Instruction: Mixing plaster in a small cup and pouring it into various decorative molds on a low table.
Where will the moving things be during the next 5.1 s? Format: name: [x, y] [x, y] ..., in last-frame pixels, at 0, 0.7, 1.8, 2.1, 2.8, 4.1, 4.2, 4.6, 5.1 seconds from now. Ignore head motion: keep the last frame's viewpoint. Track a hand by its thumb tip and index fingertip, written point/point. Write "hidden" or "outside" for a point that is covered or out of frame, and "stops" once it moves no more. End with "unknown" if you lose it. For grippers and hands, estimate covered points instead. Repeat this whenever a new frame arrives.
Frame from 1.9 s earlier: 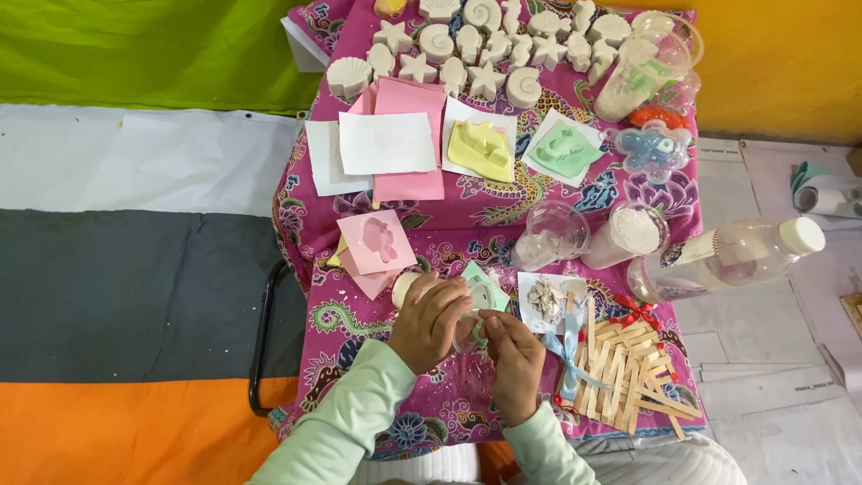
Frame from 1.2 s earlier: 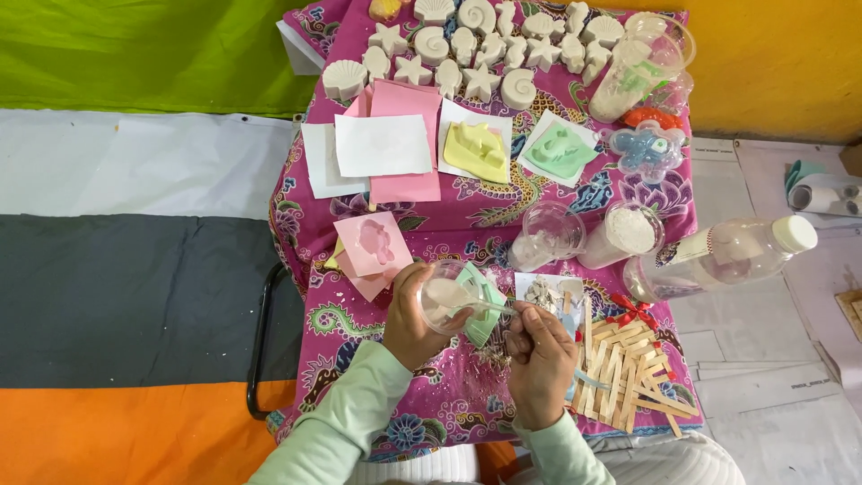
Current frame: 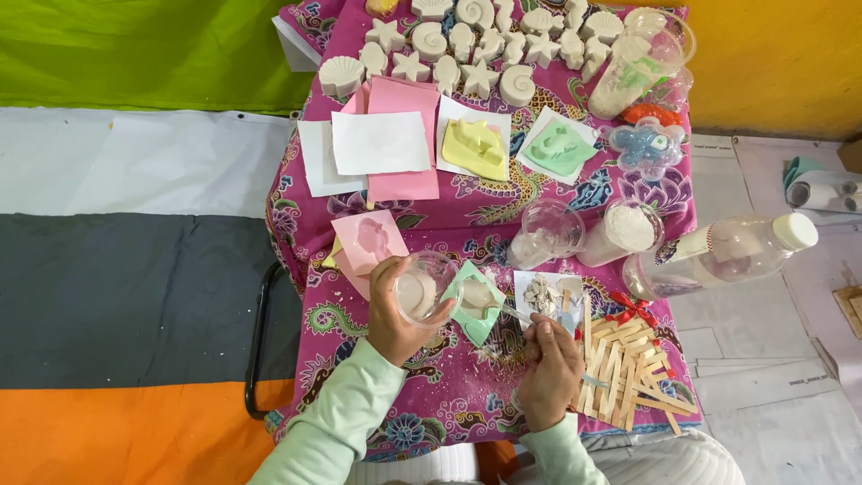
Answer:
clear plastic cup of wet plaster: [424, 288] [429, 303] [434, 295] [428, 293] [433, 295] [454, 295] [454, 294] [436, 279] [442, 256]
clear plastic spoon: [501, 307] hidden [518, 300] [510, 306] [506, 306] [482, 304] [486, 300] [523, 300] [507, 306]
left hand: [452, 293]/[406, 259] [467, 314]/[461, 310] [456, 296]/[417, 270] [450, 292]/[412, 267] [452, 295]/[417, 271] [476, 299]/[448, 270] [472, 296]/[442, 268] [463, 288]/[418, 247] [471, 267]/[426, 222]
right hand: [549, 327]/[539, 315] [476, 334]/[467, 327] [582, 320]/[568, 309] [563, 326]/[551, 319] [554, 322]/[543, 312] [530, 311]/[517, 304] [542, 310]/[530, 301] [588, 315]/[572, 309] [541, 330]/[531, 325]

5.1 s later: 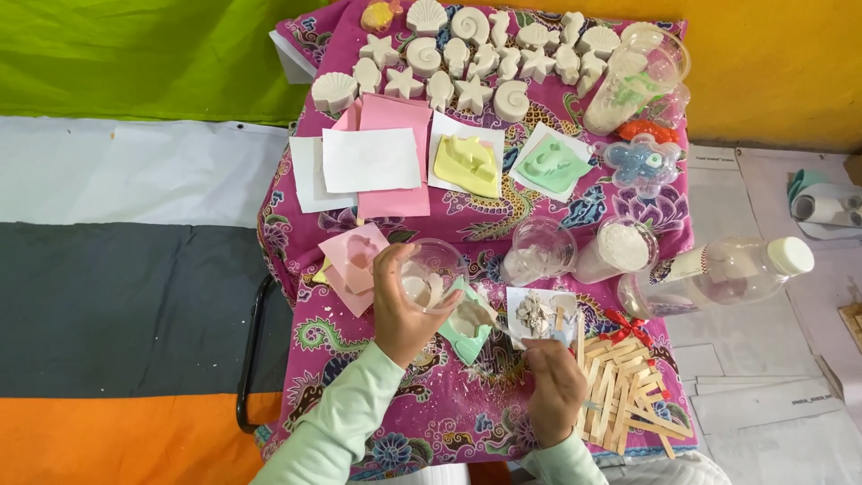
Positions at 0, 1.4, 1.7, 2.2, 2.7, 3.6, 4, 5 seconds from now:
clear plastic cup of wet plaster: [428, 278] [457, 327] [457, 330] [452, 304] [435, 312] [408, 299] [413, 303] [422, 313]
clear plastic spoon: [497, 326] [450, 336] [451, 335] [466, 328] [476, 323] [511, 320] [497, 326] [468, 340]
left hand: [459, 288]/[411, 243] [479, 346]/[454, 306] [475, 340]/[457, 301] [486, 328]/[471, 298] [466, 317]/[466, 305] [443, 308]/[386, 268] [445, 309]/[392, 268] [466, 325]/[446, 307]
right hand: [532, 351]/[522, 346] [463, 363]/[448, 352] [472, 361]/[457, 349] [490, 321]/[483, 312] [506, 329]/[495, 319] [574, 340]/[565, 331] [532, 353]/[524, 342] [481, 352]/[475, 341]

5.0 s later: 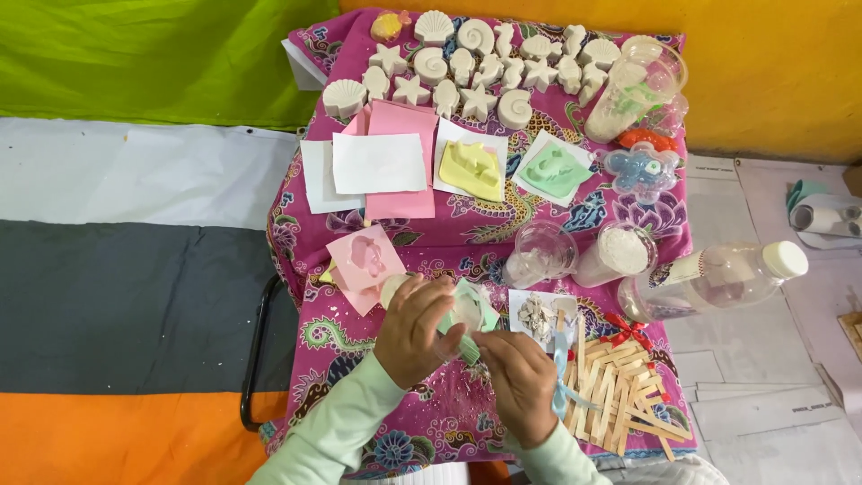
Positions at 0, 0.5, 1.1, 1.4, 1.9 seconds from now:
clear plastic cup of wet plaster: [426, 307] [433, 305] [445, 296] [424, 291] [425, 292]
clear plastic spoon: [470, 334] [483, 320] [495, 305] [521, 315] [495, 324]
left hand: [468, 320]/[450, 301] [477, 314]/[475, 307] [466, 305]/[424, 270] [451, 297]/[401, 262] [452, 298]/[403, 262]
right hand: [483, 347]/[477, 336] [502, 326]/[490, 318] [557, 321]/[545, 313] [584, 338]/[573, 328] [525, 357]/[517, 350]

